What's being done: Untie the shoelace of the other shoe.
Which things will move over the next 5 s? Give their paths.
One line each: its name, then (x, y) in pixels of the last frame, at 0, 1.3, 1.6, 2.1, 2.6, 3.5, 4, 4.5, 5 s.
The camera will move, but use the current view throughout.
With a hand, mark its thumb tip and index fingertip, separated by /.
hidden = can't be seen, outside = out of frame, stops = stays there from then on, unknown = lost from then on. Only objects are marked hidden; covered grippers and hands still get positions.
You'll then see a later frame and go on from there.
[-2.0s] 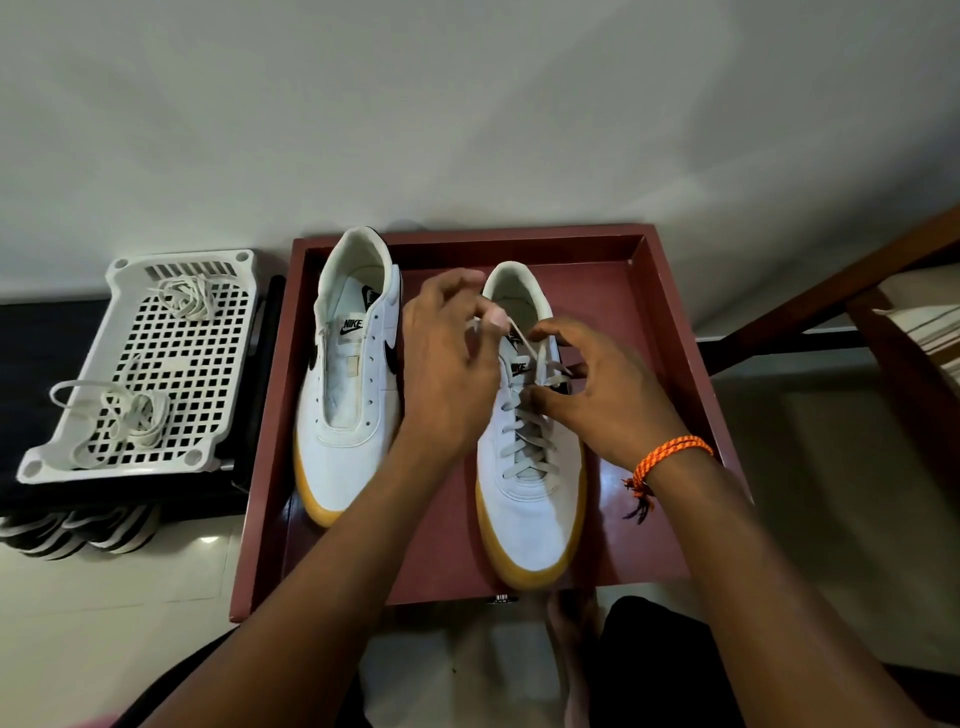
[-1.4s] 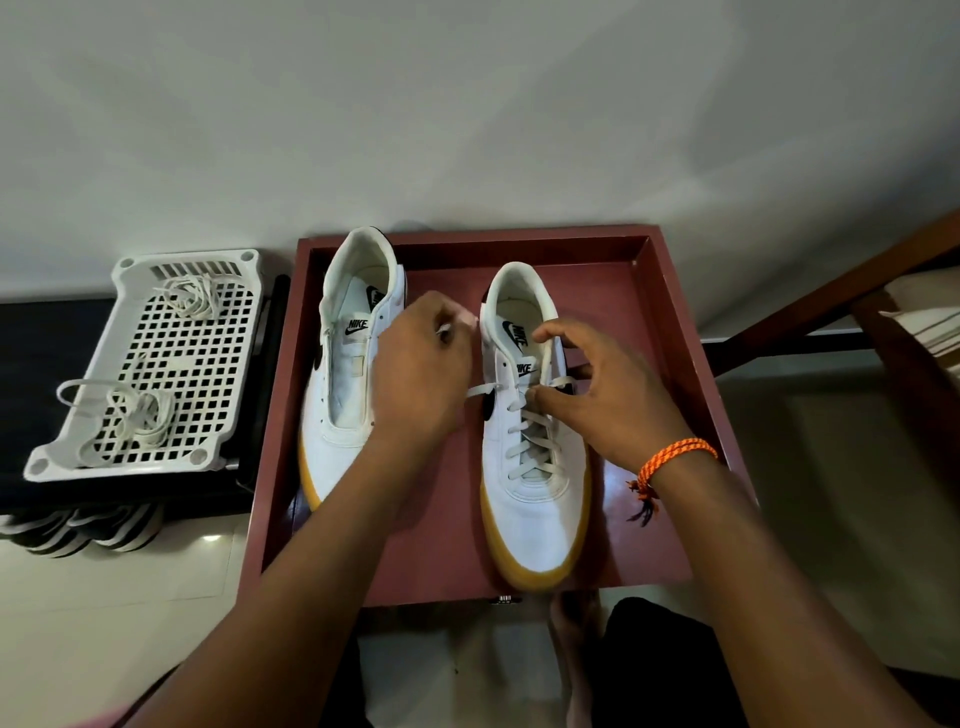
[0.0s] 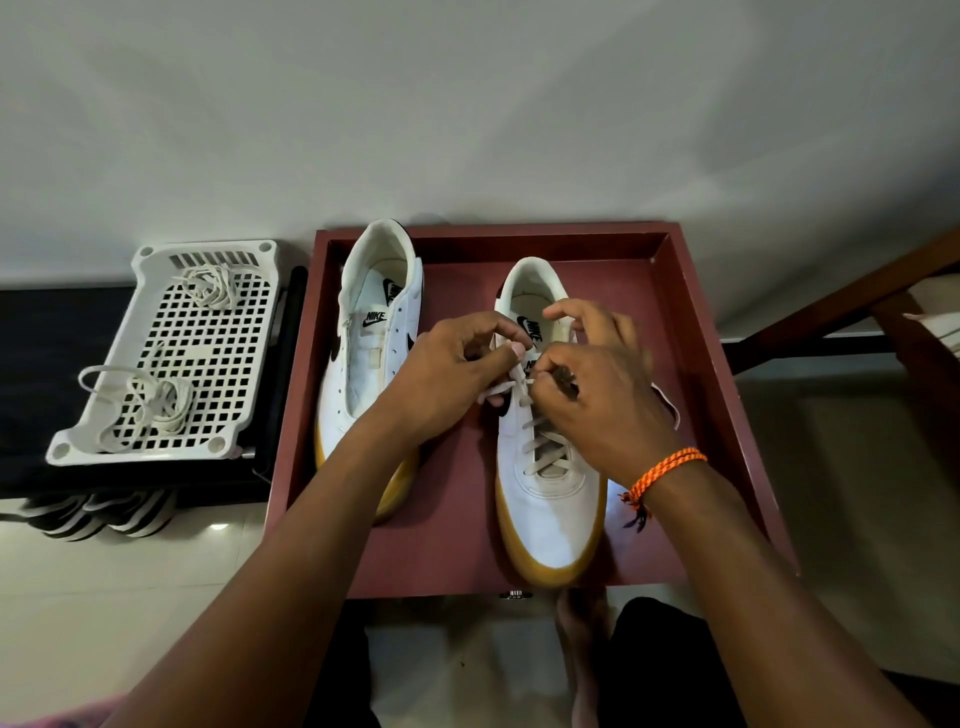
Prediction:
white shoelace: (538, 411) (545, 405) (530, 409) (531, 407) (529, 407) (563, 415) (542, 407) (543, 416) (546, 419)
left hand: (519, 342)/(527, 346) (515, 344)/(525, 348) (513, 342)/(526, 346) (509, 345)/(524, 349) (506, 347)/(523, 349) (552, 377)/(549, 384) (497, 313)/(505, 318) (538, 357)/(544, 366) (554, 370)/(553, 371)
right hand: (536, 377)/(538, 395) (580, 341)/(569, 358) (535, 379)/(525, 389) (532, 384)/(518, 384) (531, 382)/(517, 386) (624, 338)/(613, 276) (552, 393)/(555, 334) stops

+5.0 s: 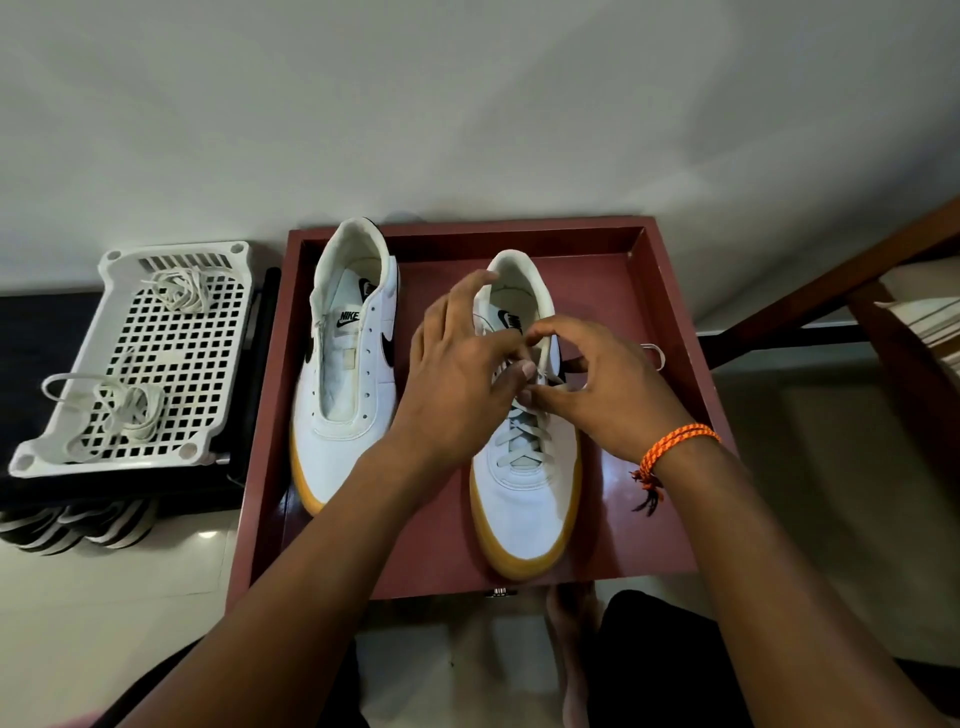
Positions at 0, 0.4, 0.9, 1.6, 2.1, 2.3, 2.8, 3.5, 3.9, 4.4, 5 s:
white shoelace: (523, 416) (520, 402) (513, 394) (517, 409) (513, 415) (513, 421) (514, 421) (496, 410) (513, 415) stops
left hand: (530, 366)/(529, 368) (476, 323)/(498, 311) (459, 286)/(466, 302) (497, 321)/(509, 350) (461, 311)/(475, 333) (451, 327)/(461, 340) (493, 349)/(478, 328) (480, 343)/(473, 370) (476, 350)/(472, 372) stops
right hand: (521, 390)/(527, 330) (522, 394)/(529, 342) (521, 393)/(530, 346) (517, 394)/(526, 339) (518, 397)/(530, 352) (518, 394)/(531, 347) (542, 378)/(525, 335) (495, 409)/(495, 411) (530, 367)/(514, 357) (541, 344)/(534, 365) (521, 372)/(502, 372)

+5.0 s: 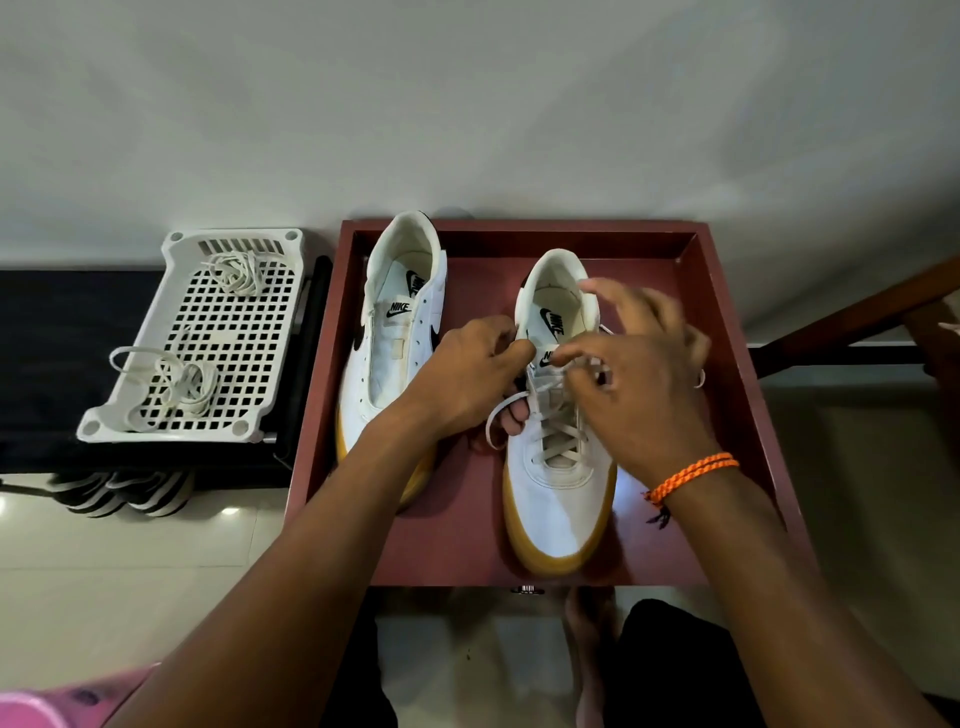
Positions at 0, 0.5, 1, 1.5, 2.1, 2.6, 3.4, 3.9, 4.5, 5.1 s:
white shoelace: (555, 408) (552, 409) (555, 408) (556, 412) (537, 406) (578, 415) (563, 399) stops
left hand: (520, 344)/(516, 368) (521, 341)/(513, 368) (520, 344)/(518, 367) (523, 347)/(523, 367) (513, 348)/(518, 368) (535, 339)/(555, 317) (513, 318)/(512, 336) (537, 320)/(545, 323) (519, 321)/(537, 308) (535, 326)/(554, 315)
right hand: (570, 372)/(551, 371) (563, 380)/(544, 387) (569, 371)/(543, 362) (567, 373)/(548, 377) (540, 391)/(537, 401) (664, 368)/(636, 385) (571, 407)/(586, 334) stops

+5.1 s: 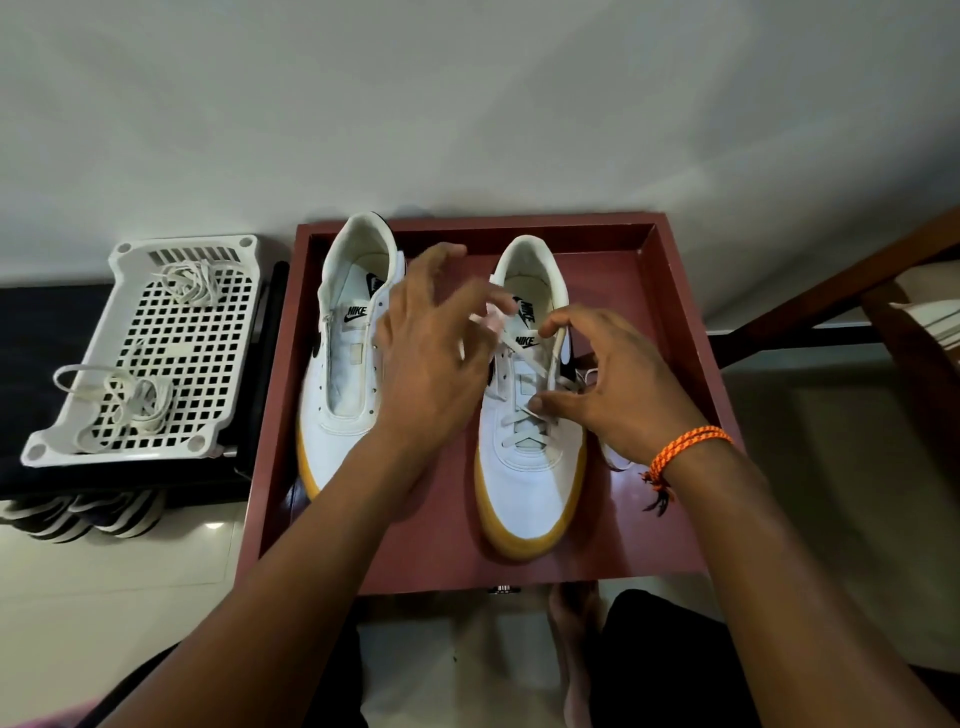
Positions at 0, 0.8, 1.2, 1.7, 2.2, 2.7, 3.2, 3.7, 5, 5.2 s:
white shoelace: (523, 398) (524, 396) (518, 417) (524, 413) (524, 413) (506, 400) (499, 399) (499, 399) (520, 403) (503, 402)
left hand: (491, 324)/(509, 312) (474, 290)/(477, 310) (462, 305)/(467, 328) (529, 344)/(492, 338) (510, 348)/(491, 324) (491, 344)/(487, 345) stops
right hand: (535, 407)/(543, 334) (533, 406)/(541, 331) (529, 407)/(541, 336) (538, 380)/(540, 318) (551, 370)/(525, 341) (508, 401)/(509, 417) (505, 396)/(503, 411) (506, 399)/(496, 404) (538, 370)/(533, 382) (510, 390)/(497, 395)

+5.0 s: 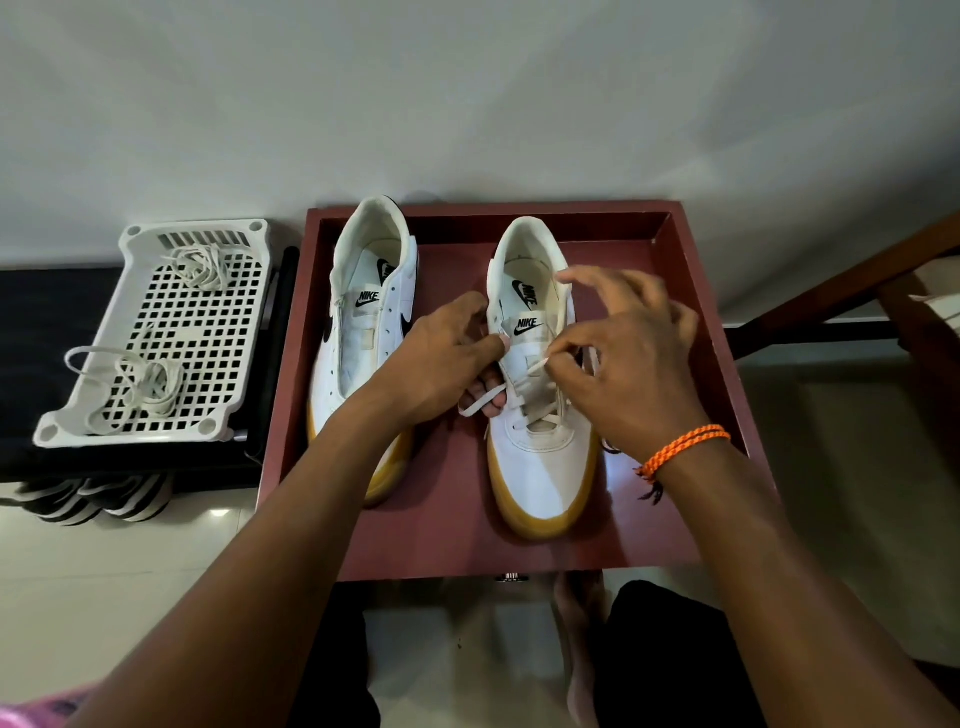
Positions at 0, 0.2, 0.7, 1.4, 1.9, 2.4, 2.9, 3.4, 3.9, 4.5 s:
white shoelace: (534, 390) (516, 389) (507, 387) (532, 389) (542, 389) (580, 397) (552, 387) (533, 376) (525, 364) (526, 368)
left hand: (505, 337)/(503, 335) (502, 336)/(502, 335) (508, 333)/(508, 330) (508, 335)/(505, 335) (503, 337)/(499, 337) (516, 319)/(513, 308) (542, 364)/(539, 380) (504, 310)/(504, 298) (468, 294)/(483, 292) (467, 289)/(482, 287)
right hand: (552, 356)/(547, 369) (523, 377)/(510, 382) (512, 385)/(514, 399) (548, 359)/(549, 367) (561, 345)/(564, 358) (590, 328)/(579, 268) (541, 413)/(550, 340) (536, 403)/(556, 335) (535, 403)/(552, 328) (533, 403)/(548, 328)

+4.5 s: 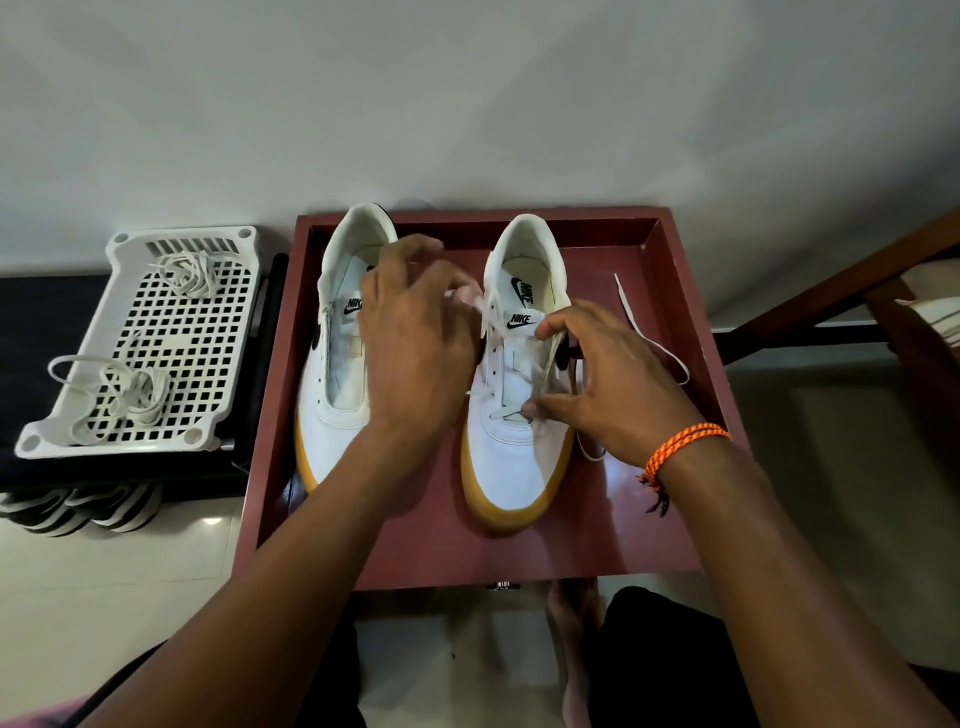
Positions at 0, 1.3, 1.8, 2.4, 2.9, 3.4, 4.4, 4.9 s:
white shoelace: (514, 375) (532, 400) (530, 403) (508, 410) (518, 411) (518, 411) (510, 393) (523, 392)
left hand: (455, 296)/(471, 294) (532, 367)/(540, 364) (531, 369)/(536, 374) (452, 285)/(474, 278) (516, 341)/(486, 320) (496, 344)/(488, 325) stops
right hand: (522, 410)/(537, 335) (525, 404)/(535, 333) (524, 409)/(535, 337) (526, 411)/(545, 345) (536, 378)/(537, 336) (538, 371)/(525, 357) (512, 378)/(500, 388) (561, 345)/(547, 349)

